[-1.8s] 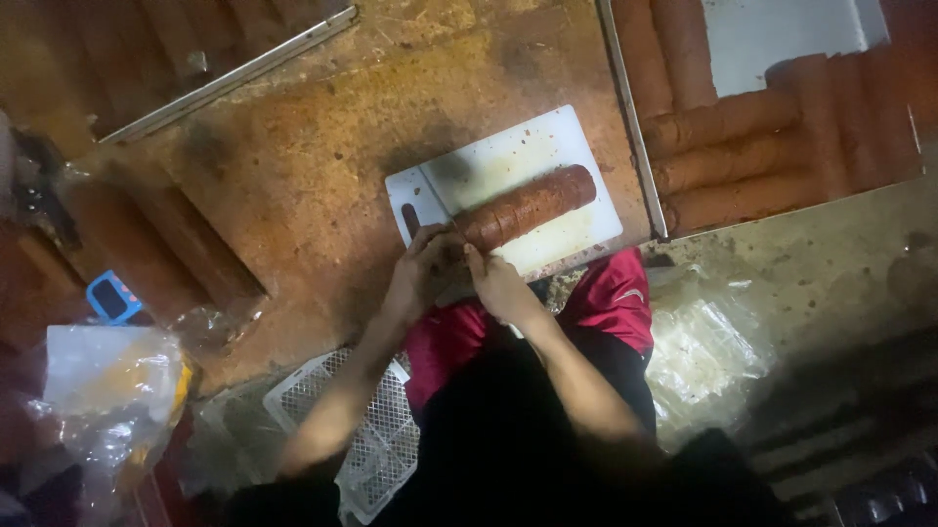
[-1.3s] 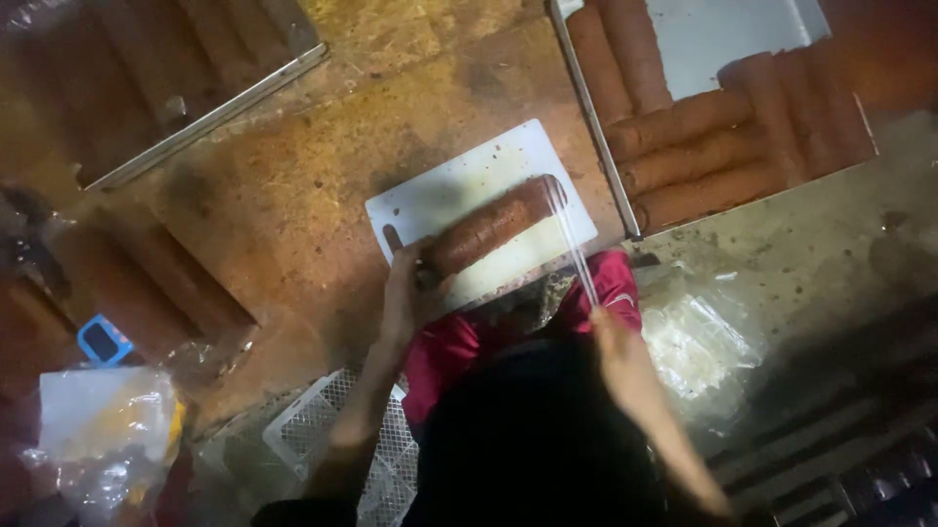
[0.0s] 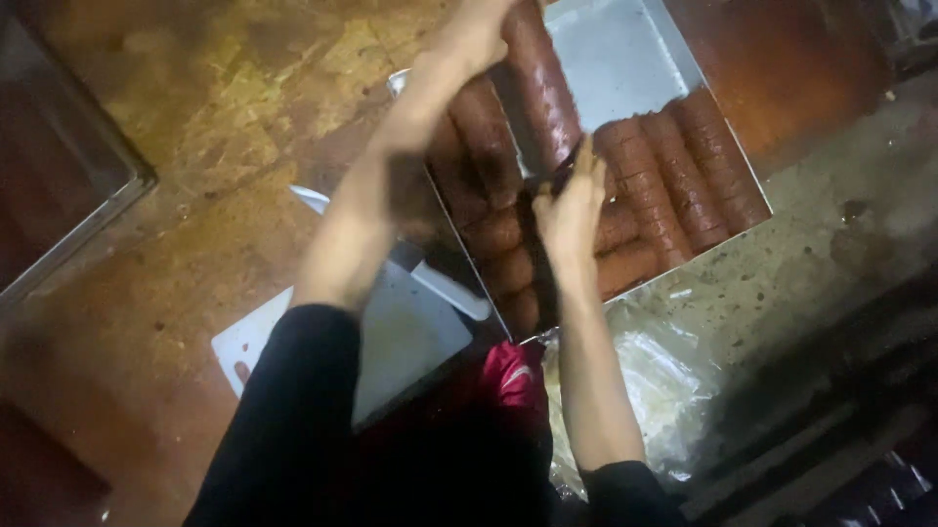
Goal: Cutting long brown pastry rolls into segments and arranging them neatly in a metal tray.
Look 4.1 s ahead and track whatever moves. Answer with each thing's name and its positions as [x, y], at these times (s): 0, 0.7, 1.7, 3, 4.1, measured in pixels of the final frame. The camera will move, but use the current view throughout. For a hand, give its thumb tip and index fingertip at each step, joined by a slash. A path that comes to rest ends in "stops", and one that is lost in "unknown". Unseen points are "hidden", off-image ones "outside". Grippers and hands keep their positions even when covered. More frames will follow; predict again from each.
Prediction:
brown pastry roll: [539, 81] [516, 123] stops
brown pastry roll: outside outside [277, 363] [368, 393] [361, 357]
clear plastic wrapper: hidden hidden [218, 392] [353, 444] [381, 417]
left hand: [508, 39]/[521, 23] [193, 288]/[137, 257] [223, 435]/[202, 383] [334, 474]/[338, 404] [300, 381]/[328, 349]
right hand: [548, 183]/[599, 122] [547, 333]/[546, 313] [268, 475]/[262, 422] [348, 414]/[357, 356] [368, 360]/[354, 352]

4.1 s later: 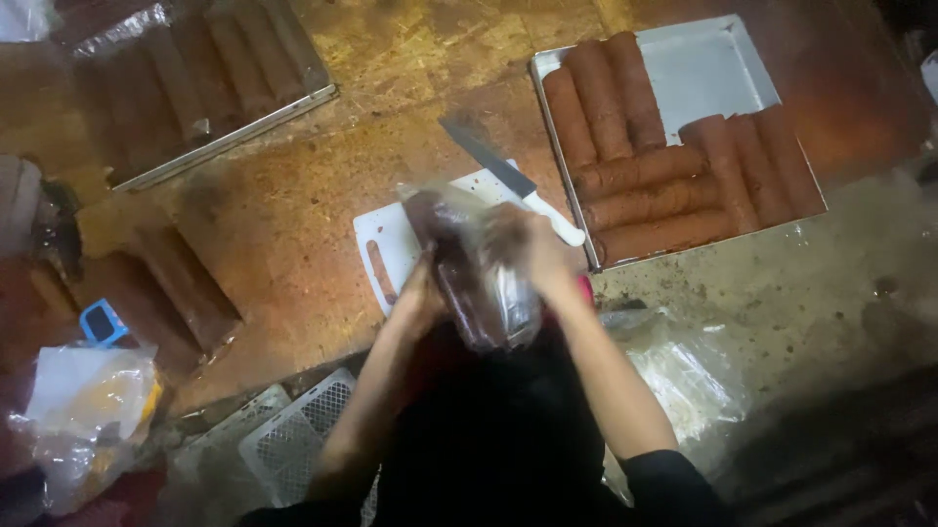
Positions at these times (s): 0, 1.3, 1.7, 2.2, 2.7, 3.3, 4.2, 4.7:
white-handled knife: [514, 181] [513, 183] [501, 178] [548, 248] [536, 292] [522, 285] [495, 248] [537, 324]
brown pastry roll: [454, 272] [457, 241] [457, 242] [461, 240] [456, 237] stops
left hand: [432, 249]/[447, 242] [489, 257]/[474, 212] [493, 255]/[473, 211] [503, 240]/[498, 212] [499, 241]/[502, 225] [500, 231]/[500, 215] [490, 237]/[488, 220] [480, 247]/[479, 224]
right hand: [507, 226]/[493, 221] [589, 265]/[589, 243] [529, 223]/[540, 196] [569, 288]/[569, 301] [558, 320]/[561, 326] [540, 305]/[535, 300] [505, 253]/[502, 266] [559, 367]/[561, 370]

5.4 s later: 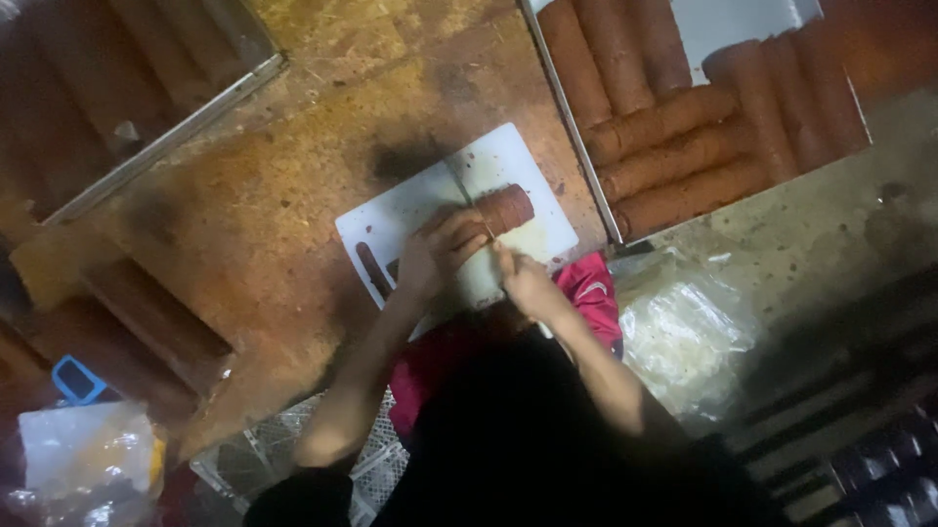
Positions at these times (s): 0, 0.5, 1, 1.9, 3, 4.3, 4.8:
white-handled knife: [488, 231] [545, 313] [506, 285] [511, 318] [509, 328] [487, 326] [441, 270]
left hand: [483, 239]/[477, 217] [472, 261]/[466, 231] [472, 251]/[466, 232] [456, 267]/[449, 244] [447, 278]/[437, 252] [431, 290]/[422, 264] [428, 284]/[421, 263]
right hand: [502, 258]/[501, 266] [586, 380]/[579, 359] [529, 319]/[527, 318] [547, 369]/[549, 364] [547, 379]/[548, 379] [526, 374]/[534, 385] [453, 283]/[451, 285]

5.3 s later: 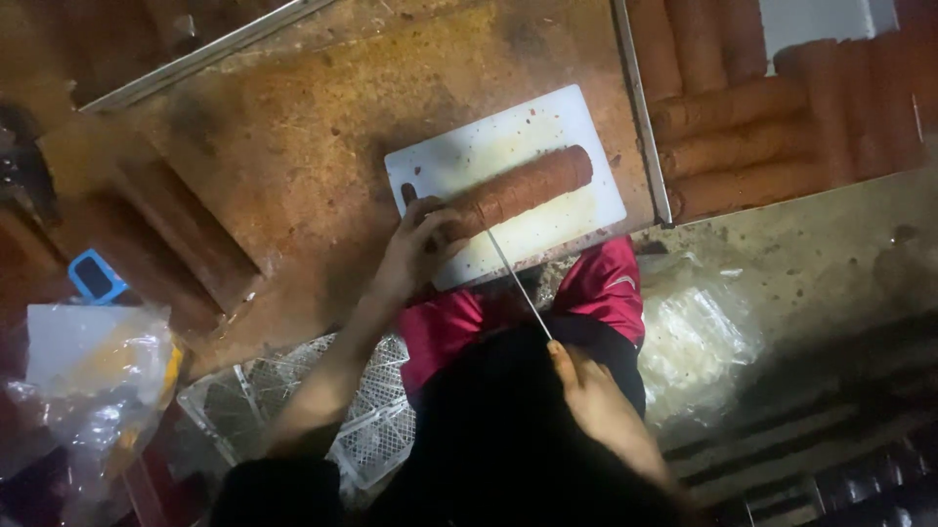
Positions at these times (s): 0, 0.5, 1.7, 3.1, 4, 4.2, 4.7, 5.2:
white-handled knife: [525, 296] [464, 221] [592, 110] stops
brown pastry roll: [510, 193] [510, 195] [516, 196] [514, 201] [518, 206] [513, 199] [533, 185] outside
left hand: [465, 246]/[458, 214] [460, 239]/[453, 213] [475, 226]/[454, 188] [467, 240]/[437, 198] [473, 241]/[438, 195] [467, 237]/[440, 189] [502, 221]/[485, 165] [771, 19]/outside
right hand: [560, 358]/[554, 345] [477, 249]/[469, 243] [614, 198]/[621, 171] [617, 257]/[614, 234] [623, 245]/[634, 223] [626, 211]/[644, 173] [567, 187]/[564, 142] [877, 23]/outside

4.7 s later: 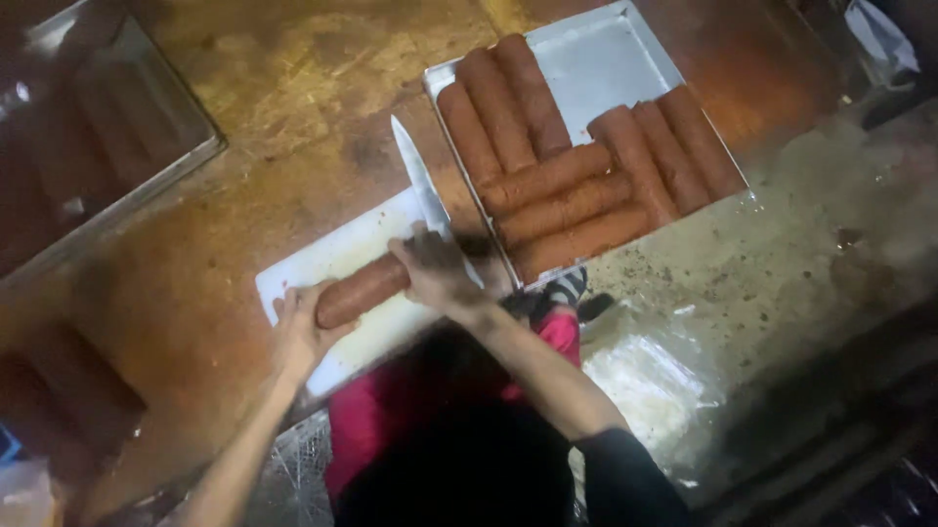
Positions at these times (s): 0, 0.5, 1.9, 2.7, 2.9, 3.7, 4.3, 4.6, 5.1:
white-handled knife: [432, 208] [432, 208] [432, 208] [432, 208] [432, 208] [432, 208] [452, 208] [476, 304] [468, 327]
brown pastry roll: [374, 285] [613, 72] [624, 88] stops
brown pastry roll: [88, 378] hidden [211, 325] [376, 287] [372, 279] [378, 283] [369, 291] [369, 294] [364, 286]
clear plastic wrapper: hidden hidden [224, 281] [450, 236] [578, 212] [644, 395] stops
left hand: [363, 321]/[336, 275] [565, 107]/[581, 56] [247, 345]/[164, 306] [375, 287]/[393, 283] [380, 290]/[387, 278] [401, 299]/[378, 255] [419, 278]/[411, 250] [418, 278]/[412, 258] [414, 272]/[408, 255]
right hand: [415, 279]/[396, 243] [658, 91]/[647, 30] [340, 383]/[325, 335] [468, 232]/[460, 235] [660, 267]/[645, 259] [606, 366]/[608, 363] [460, 245]/[470, 232] [496, 341]/[500, 343] [493, 374]/[502, 375]

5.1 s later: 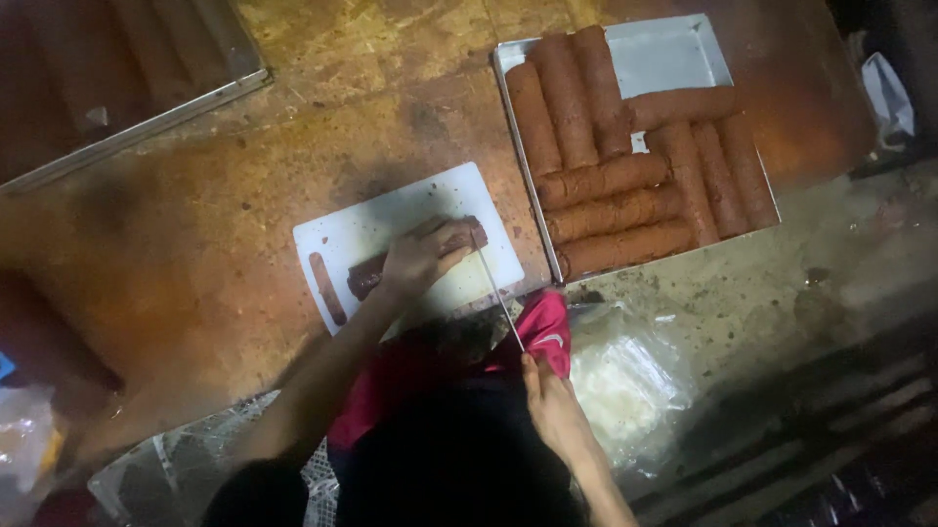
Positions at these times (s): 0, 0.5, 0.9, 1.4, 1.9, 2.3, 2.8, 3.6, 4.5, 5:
white-handled knife: [506, 312] [470, 239] [501, 320] [497, 328] [467, 265] [496, 326] [457, 267] [472, 324] [484, 358] [462, 337]
left hand: [467, 251]/[464, 233] [469, 244]/[465, 231] [461, 254]/[458, 227] [456, 259]/[452, 236] [456, 253]/[450, 230] [445, 265]/[442, 240] [444, 260]/[438, 242] [430, 272]/[427, 248] [422, 275]/[419, 248] [420, 276]/[414, 254]
right hand: [530, 361]/[531, 362] [487, 266]/[482, 273] [528, 379]/[524, 381] [520, 378]/[523, 379] [485, 303]/[482, 297] [517, 379]/[516, 376] [468, 289]/[467, 290] [497, 380]/[495, 369] [508, 408]/[513, 433] [485, 386]/[488, 383]

